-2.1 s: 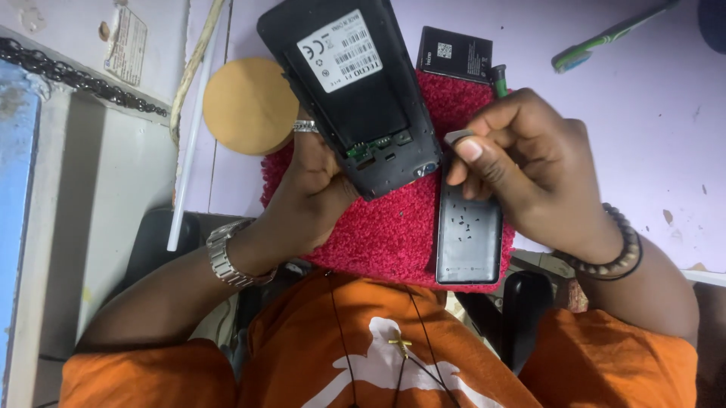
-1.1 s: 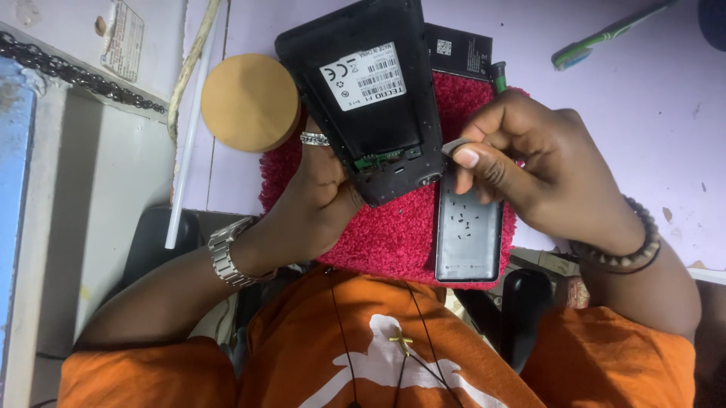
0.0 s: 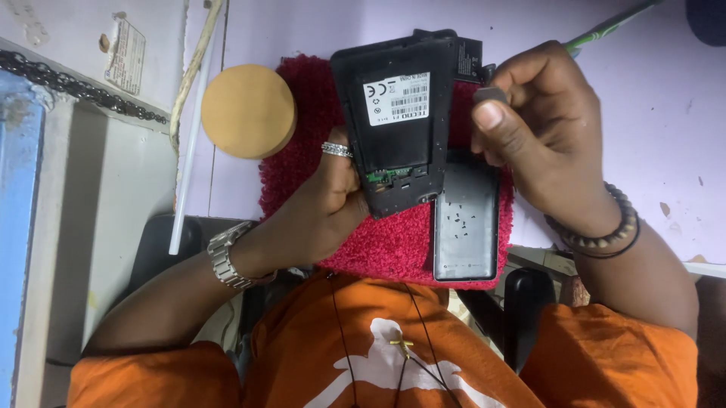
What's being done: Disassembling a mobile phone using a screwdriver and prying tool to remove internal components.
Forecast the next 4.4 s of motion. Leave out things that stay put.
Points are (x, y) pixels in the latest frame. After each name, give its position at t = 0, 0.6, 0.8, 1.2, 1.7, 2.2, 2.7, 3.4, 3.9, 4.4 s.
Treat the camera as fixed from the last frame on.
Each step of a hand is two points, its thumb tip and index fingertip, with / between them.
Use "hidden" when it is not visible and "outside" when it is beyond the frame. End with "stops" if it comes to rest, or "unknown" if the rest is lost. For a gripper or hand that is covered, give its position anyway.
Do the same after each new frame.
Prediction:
Tecno phone body with green circuit board: (396, 125) (352, 100) (347, 109) (351, 113) (352, 116) (357, 120) (337, 110) (350, 118) stops
black plastic inner phone frame: (396, 125) (352, 100) (347, 109) (351, 113) (352, 116) (357, 120) (337, 110) (350, 118) stops
flat metal prying blade: (490, 97) (437, 166) hidden hidden hidden hidden hidden (433, 98) stops
green and black screwdriver: (483, 116) (483, 116) (483, 116) (483, 116) (483, 116) (483, 116) (513, 101) (539, 88) (543, 182) (522, 183)
left hand: (387, 192)/(389, 128) (378, 179)/(346, 88) (385, 196)/(354, 98) (392, 200)/(409, 144) (403, 177)/(417, 155) (407, 181)/(421, 157) (388, 169)/(397, 130) (402, 181)/(418, 150) (401, 177)/(416, 147) (409, 177)/(420, 154)
right hand: (481, 106)/(498, 97) (400, 196)/(431, 133) (402, 201)/(422, 151) (406, 180)/(418, 181) (410, 174)/(418, 191) (409, 186)/(412, 185) (432, 139)/(452, 71) (578, 39)/(564, 74) (599, 183)/(605, 201) (574, 185)/(542, 192)

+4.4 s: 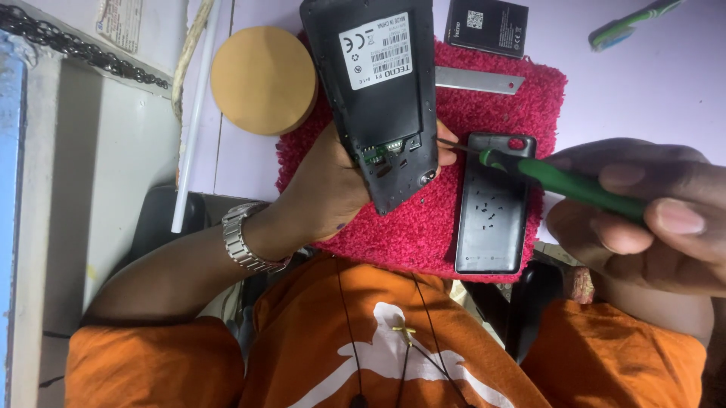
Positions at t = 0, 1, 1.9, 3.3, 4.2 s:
green and black screwdriver: (561, 181) (505, 159) (511, 158) (514, 186) (522, 176)
left hand: (441, 168)/(455, 143) (430, 158)/(441, 131) (431, 164)/(439, 126) (430, 166)/(441, 128) (430, 168)/(444, 131)
right hand: (615, 186)/(580, 191) (496, 176)/(532, 179) (522, 191)/(535, 168) (509, 236)/(564, 202) (494, 226)/(562, 175)

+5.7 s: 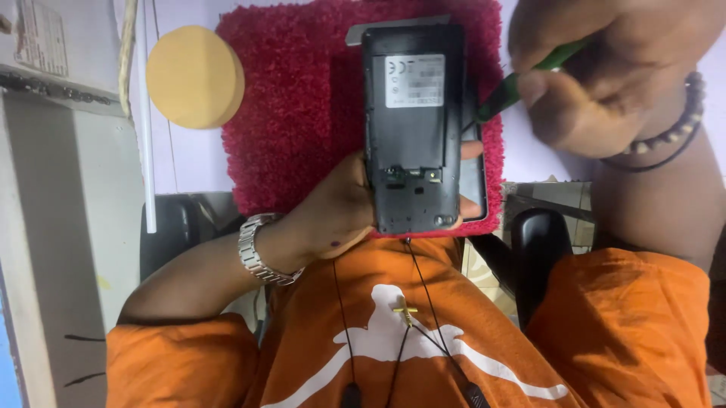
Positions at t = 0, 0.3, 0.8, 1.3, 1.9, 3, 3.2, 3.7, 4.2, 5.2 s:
Tecno phone body with green circuit board: (413, 127) (413, 129) (284, 82) (275, 81) (270, 81) (282, 80) (284, 74) (255, 71) (297, 94) (313, 78)
black plastic inner phone frame: (413, 127) (413, 129) (284, 82) (272, 80) (267, 80) (278, 80) (281, 79) (252, 71) (293, 94) (298, 74)
green and black screwdriver: (531, 77) (543, 79) hidden hidden (455, 116) (464, 105) (467, 104) (475, 101) (445, 97) (414, 156)
left hand: (433, 212)/(463, 132) (428, 205)/(459, 126) (331, 137)/(350, 69) (322, 132)/(347, 89) (317, 129)/(350, 97) (328, 133)/(356, 97) (340, 131)/(331, 94) (281, 108)/(348, 84) (341, 152)/(358, 88) (304, 128)/(288, 125)
right hand: (528, 71)/(524, 54) (575, 50)/(584, 31) (446, 176)/(484, 147) (360, 136)/(388, 117) (368, 114)/(373, 117) (372, 119)/(391, 132) (384, 110)/(390, 105) (366, 125)/(386, 134) (393, 150)/(391, 53) (382, 138)/(377, 103)

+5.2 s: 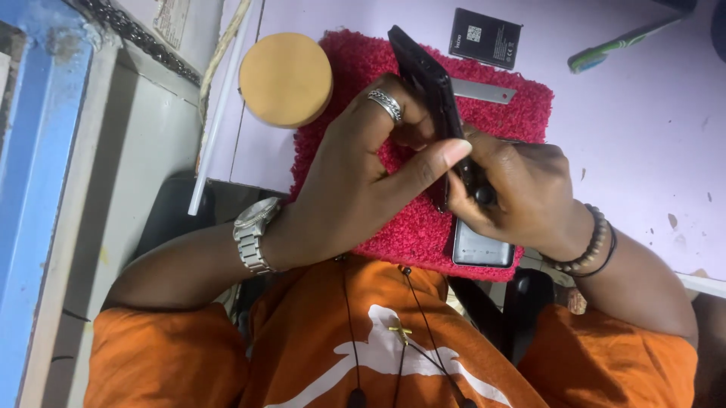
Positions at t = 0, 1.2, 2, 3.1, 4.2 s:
Tecno phone body with green circuit board: (434, 108) (492, 67) (508, 107) (495, 161) (494, 206)
black plastic inner phone frame: (429, 102) (369, 55) (355, 127) (345, 123) (345, 123)
green and black screwdriver: (482, 190) (564, 132) (614, 137) (596, 129) (615, 110)
left hand: (457, 150)/(428, 143) (404, 112)/(379, 111) (358, 167)/(376, 190) (435, 181)/(448, 129) (452, 225)/(471, 200)
right hand: (454, 169)/(463, 140) (507, 128)/(514, 90) (547, 158)/(542, 133) (543, 171)/(524, 142) (572, 112)/(518, 113)

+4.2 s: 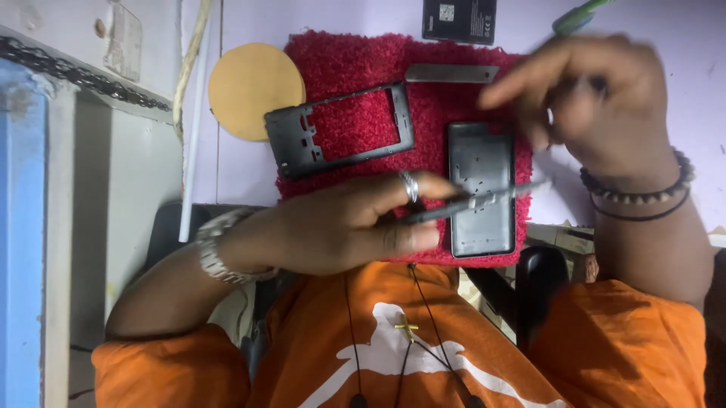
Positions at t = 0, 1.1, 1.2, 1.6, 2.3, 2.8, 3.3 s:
Tecno phone body with green circuit board: (476, 202) (424, 121) (423, 121) (389, 118) (383, 117) (384, 125) (401, 136)
left hand: (431, 230)/(456, 195) (342, 137)/(402, 75) (341, 139)/(400, 72) (344, 124)/(389, 75) (366, 143)/(395, 77) (358, 137)/(405, 80) (378, 131)/(407, 103)
right hand: (547, 95)/(494, 98) (452, 114)/(438, 106) (457, 100)/(467, 108) (468, 66)/(493, 75) (469, 48)/(471, 21) (468, 50)/(470, 21) (491, 63)/(490, 45)

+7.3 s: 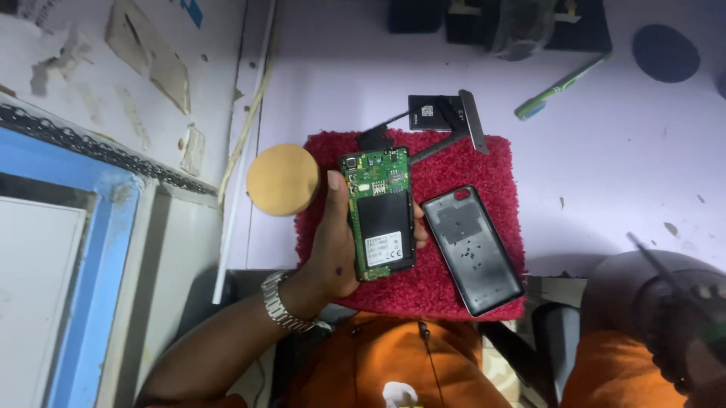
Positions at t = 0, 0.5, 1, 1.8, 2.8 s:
Tecno phone body with green circuit board: (380, 213) (388, 215) (396, 217) (395, 222) (404, 230)
green and black screwdriver: hidden (605, 258) (541, 175) (480, 213) (521, 196)
left hand: (331, 177)/(417, 209) (339, 179)/(426, 212) (348, 179)/(433, 206) (354, 181)/(436, 208) (362, 190)/(445, 227)

